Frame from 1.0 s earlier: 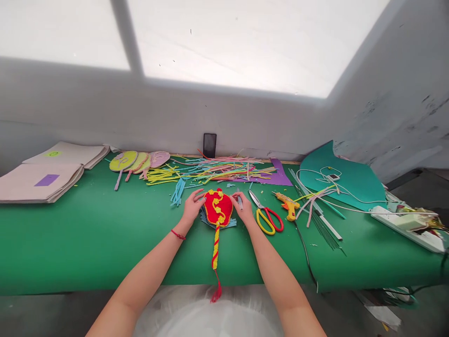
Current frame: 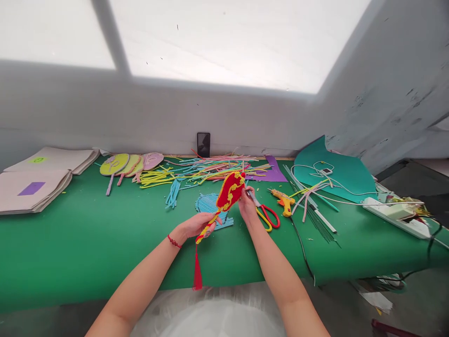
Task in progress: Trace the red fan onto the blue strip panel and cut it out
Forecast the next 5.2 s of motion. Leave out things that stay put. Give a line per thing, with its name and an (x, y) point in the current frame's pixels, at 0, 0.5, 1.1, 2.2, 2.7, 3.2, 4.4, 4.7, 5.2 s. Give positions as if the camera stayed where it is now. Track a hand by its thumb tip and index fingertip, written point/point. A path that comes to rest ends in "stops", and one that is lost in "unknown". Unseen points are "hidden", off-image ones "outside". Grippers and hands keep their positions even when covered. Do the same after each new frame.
red fan with yellow trim and tassel: (230, 191) (227, 184) (228, 185) (175, 164) (158, 178) stops
gray marker pen: (252, 197) (250, 197) (251, 198) (256, 196) (251, 198) (212, 183) stops
left hand: (216, 213)/(219, 224) (217, 210)/(214, 215) (218, 211)/(216, 216) (173, 186)/(176, 191) (155, 193)/(159, 198) (173, 193)/(172, 189) (199, 186)/(202, 190) (203, 189)/(202, 196) (206, 201)/(204, 198)
right hand: (243, 189)/(245, 190) (240, 191)/(235, 187) (242, 191)/(234, 186) (249, 185)/(247, 192) (243, 188)/(241, 194) (235, 194)/(236, 183) (203, 158)/(210, 154) (202, 159)/(209, 157) (203, 158)/(210, 157)

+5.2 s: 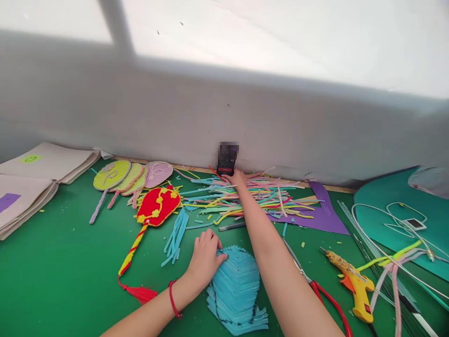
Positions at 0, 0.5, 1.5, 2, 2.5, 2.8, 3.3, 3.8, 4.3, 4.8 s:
blue strip panel: (235, 287) (235, 286) (230, 263) (283, 299) (299, 327) (298, 326) (240, 290) (234, 275) (234, 270) (233, 270)
scissors with red and yellow handles: (314, 287) (314, 287) (314, 287) (314, 287) (314, 287) (314, 287) (314, 287) (314, 287) (314, 287) (304, 284)
right hand: (223, 175)/(231, 173) (237, 162)/(235, 164) (246, 242)/(241, 235) (258, 250)/(264, 261) (251, 260)/(259, 271) (251, 260)/(258, 271) (267, 239)/(259, 250) (261, 248)/(257, 245) (262, 248)/(256, 242) (315, 292)/(311, 281)

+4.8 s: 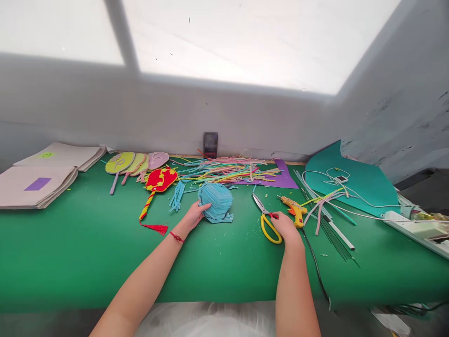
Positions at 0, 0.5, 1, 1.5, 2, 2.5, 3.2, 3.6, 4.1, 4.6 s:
blue strip panel: (216, 201) (216, 201) (216, 201) (215, 201) (219, 202) (222, 203) (219, 203) (218, 202) (201, 156) (197, 157)
scissors with red and yellow handles: (267, 216) (265, 215) (266, 215) (253, 186) (247, 194) (250, 197) (249, 197) (250, 195) (236, 195) (223, 200)
left hand: (213, 204)/(213, 200) (211, 203)/(213, 197) (209, 202)/(212, 197) (203, 197)/(209, 195) (204, 194)/(210, 194) (209, 197)/(212, 200) (203, 196)/(210, 195) (211, 205)/(212, 203) (201, 159)/(199, 154) (197, 162)/(196, 158)
right hand: (272, 218)/(272, 215) (268, 222)/(272, 212) (263, 217)/(271, 209) (237, 192)/(240, 180) (242, 188)/(240, 195) (247, 186)/(240, 193) (234, 195)/(241, 191) (234, 193)/(239, 190) (228, 191)/(225, 192) (215, 199)/(214, 200)

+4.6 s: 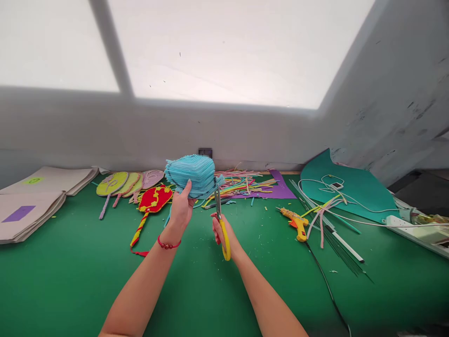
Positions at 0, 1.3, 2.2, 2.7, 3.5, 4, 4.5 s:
blue strip panel: (192, 175) (202, 183) (202, 184) (202, 184) (202, 184) (203, 184) (208, 186)
scissors with red and yellow handles: (220, 219) (226, 218) (227, 219) (227, 218) stops
left hand: (192, 180)/(191, 176) (203, 186)/(201, 182) (205, 186)/(203, 183) (205, 186)/(204, 183) (204, 185)/(203, 184) (204, 186)/(203, 183) (208, 188)/(207, 184)
right hand: (212, 218)/(211, 219) (220, 212)/(215, 216) (222, 211)/(217, 219) stops

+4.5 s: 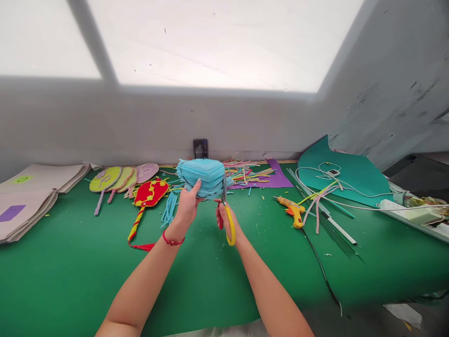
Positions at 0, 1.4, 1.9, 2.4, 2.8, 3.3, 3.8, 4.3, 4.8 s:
left hand: (202, 180)/(202, 176) (206, 181)/(205, 178) (206, 182)/(205, 178) (204, 182)/(203, 179) (202, 181)/(201, 177) (209, 183)/(208, 181) (210, 184)/(209, 182) (210, 184)/(209, 181) (207, 183)/(206, 178)
right hand: (220, 203)/(214, 202) (222, 203)/(216, 207) (224, 202)/(217, 206) (224, 202)/(216, 205) (226, 201)/(216, 205) (227, 200)/(220, 207) (226, 200)/(222, 207) (224, 200)/(222, 208) (228, 199)/(221, 203)

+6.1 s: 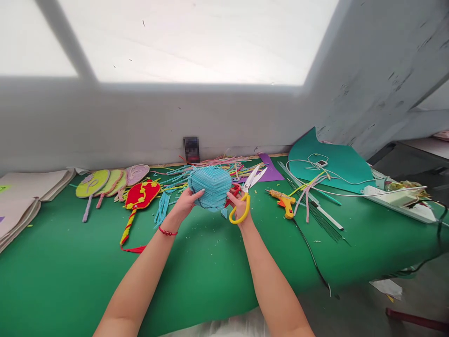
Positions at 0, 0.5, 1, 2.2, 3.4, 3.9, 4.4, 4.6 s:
blue strip panel: (210, 186) (211, 186) (212, 190) (210, 191) (207, 183) (186, 173) (191, 173) (193, 175)
scissors with red and yellow handles: (244, 193) (245, 193) (245, 193) (234, 196) (234, 195) (220, 201) stops
left hand: (205, 190)/(206, 185) (206, 191)/(207, 186) (205, 194)/(208, 189) (194, 180)/(206, 185) (209, 190)/(204, 181) (193, 179)/(185, 171) (198, 181)/(189, 173) (199, 182)/(188, 173)
right hand: (228, 192)/(233, 185) (229, 192)/(234, 184) (234, 189)/(234, 185) (219, 198)/(223, 191) (223, 191)/(224, 192) (212, 199)/(212, 198) stops

